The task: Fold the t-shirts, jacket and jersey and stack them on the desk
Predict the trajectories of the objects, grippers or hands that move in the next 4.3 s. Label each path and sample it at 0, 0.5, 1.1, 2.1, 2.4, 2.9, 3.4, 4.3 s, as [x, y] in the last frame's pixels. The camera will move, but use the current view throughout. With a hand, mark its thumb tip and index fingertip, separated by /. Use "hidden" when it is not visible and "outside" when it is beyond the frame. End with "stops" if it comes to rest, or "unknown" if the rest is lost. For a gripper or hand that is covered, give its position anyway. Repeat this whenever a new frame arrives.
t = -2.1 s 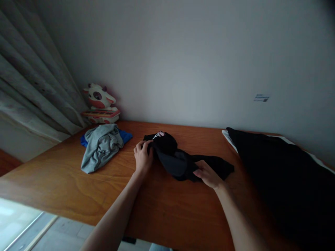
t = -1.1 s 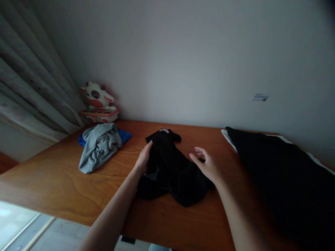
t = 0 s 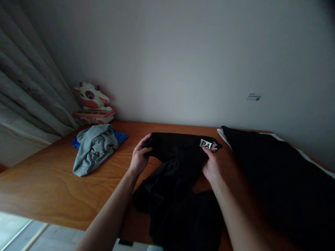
black t-shirt with pink and white logo: [177, 181] [179, 182] [177, 184] [179, 188] [177, 187] [175, 180] [182, 187] [179, 174]
right hand: [201, 147]/[201, 144] [215, 146]/[205, 142] [217, 147]/[216, 147] [215, 156]/[210, 156] [199, 150]/[196, 150] [219, 149]/[214, 142] unknown

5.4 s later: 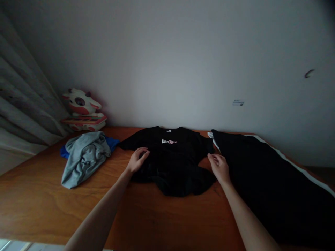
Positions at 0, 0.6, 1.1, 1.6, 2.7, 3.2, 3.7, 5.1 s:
black t-shirt with pink and white logo: [170, 162] [172, 160] [171, 159] [167, 171] [169, 179] [169, 179] [169, 179] [167, 177]
left hand: [149, 152]/[150, 153] [142, 176]/[145, 170] [120, 157]/[120, 156] unknown
right hand: [209, 154]/[209, 157] [215, 174]/[219, 171] [230, 165]/[231, 166] [221, 172]/[219, 176] [199, 177]/[201, 164] [198, 170]/[199, 165] [197, 159]/[201, 153] [181, 154]/[181, 152]

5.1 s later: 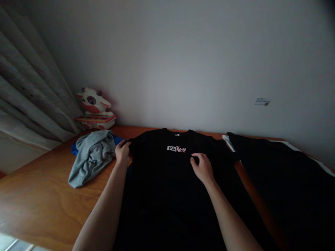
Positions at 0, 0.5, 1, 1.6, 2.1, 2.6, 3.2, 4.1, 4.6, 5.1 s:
black t-shirt with pink and white logo: [175, 183] [175, 181] [174, 181] [175, 182] [175, 183] [174, 190] [175, 187] [172, 187] stops
left hand: [130, 141]/[126, 140] [135, 143]/[133, 142] [130, 140]/[125, 135] [151, 162]/[154, 151] [147, 154]/[150, 151] [144, 166]/[147, 162] [142, 166]/[146, 162] [137, 159]/[139, 155] [150, 167]/[146, 165] [150, 165]/[149, 163]
right hand: [192, 158]/[191, 156] [193, 158]/[191, 157] [193, 159]/[191, 159] [193, 159]/[191, 159] [185, 161]/[190, 154] [185, 166]/[191, 163] [145, 143]/[153, 139] [156, 143]/[163, 146] [167, 150]/[171, 146] [162, 142]/[165, 147]

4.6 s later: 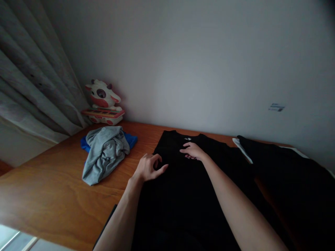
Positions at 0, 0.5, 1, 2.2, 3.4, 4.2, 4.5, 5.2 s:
left hand: [167, 167]/[161, 164] [166, 164]/[164, 162] [164, 159]/[163, 160] [160, 155]/[160, 154] [171, 140]/[169, 134] [180, 151]/[175, 143] [186, 159]/[178, 149] [186, 159]/[178, 149]
right hand: [179, 150]/[183, 146] [174, 142]/[177, 146] [172, 143]/[178, 148] [177, 159]/[178, 153] [174, 161]/[174, 155] [197, 149]/[189, 158] [204, 148]/[192, 156] [240, 157]/[242, 155]

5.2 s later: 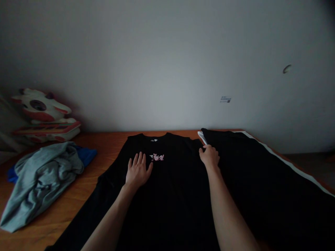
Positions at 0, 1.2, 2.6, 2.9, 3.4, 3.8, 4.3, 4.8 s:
left hand: [151, 163]/[144, 155] [151, 163]/[145, 155] [188, 173]/[191, 170] [172, 150]/[168, 148] [164, 151]/[162, 148] [163, 153]/[162, 151] [185, 172]/[190, 170] [185, 163]/[186, 162]
right hand: [201, 149]/[203, 147] [191, 146]/[191, 143] [207, 173]/[199, 169] [204, 173]/[199, 168] [207, 173]/[199, 170] stops

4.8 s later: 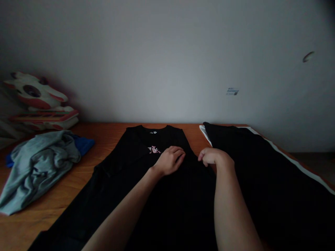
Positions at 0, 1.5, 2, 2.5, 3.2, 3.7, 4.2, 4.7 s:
left hand: [184, 157]/[185, 156] [169, 153]/[166, 145] [171, 154]/[166, 145] [171, 154]/[166, 145] [142, 143]/[142, 138] [149, 146]/[140, 140] [136, 150]/[138, 145] [138, 155]/[136, 145]
right hand: [207, 166]/[199, 164] [171, 140]/[175, 135] [174, 141]/[174, 138] [170, 144]/[175, 139] [167, 146]/[175, 138] [160, 148]/[167, 140] [166, 154]/[168, 148] [172, 156]/[176, 146]

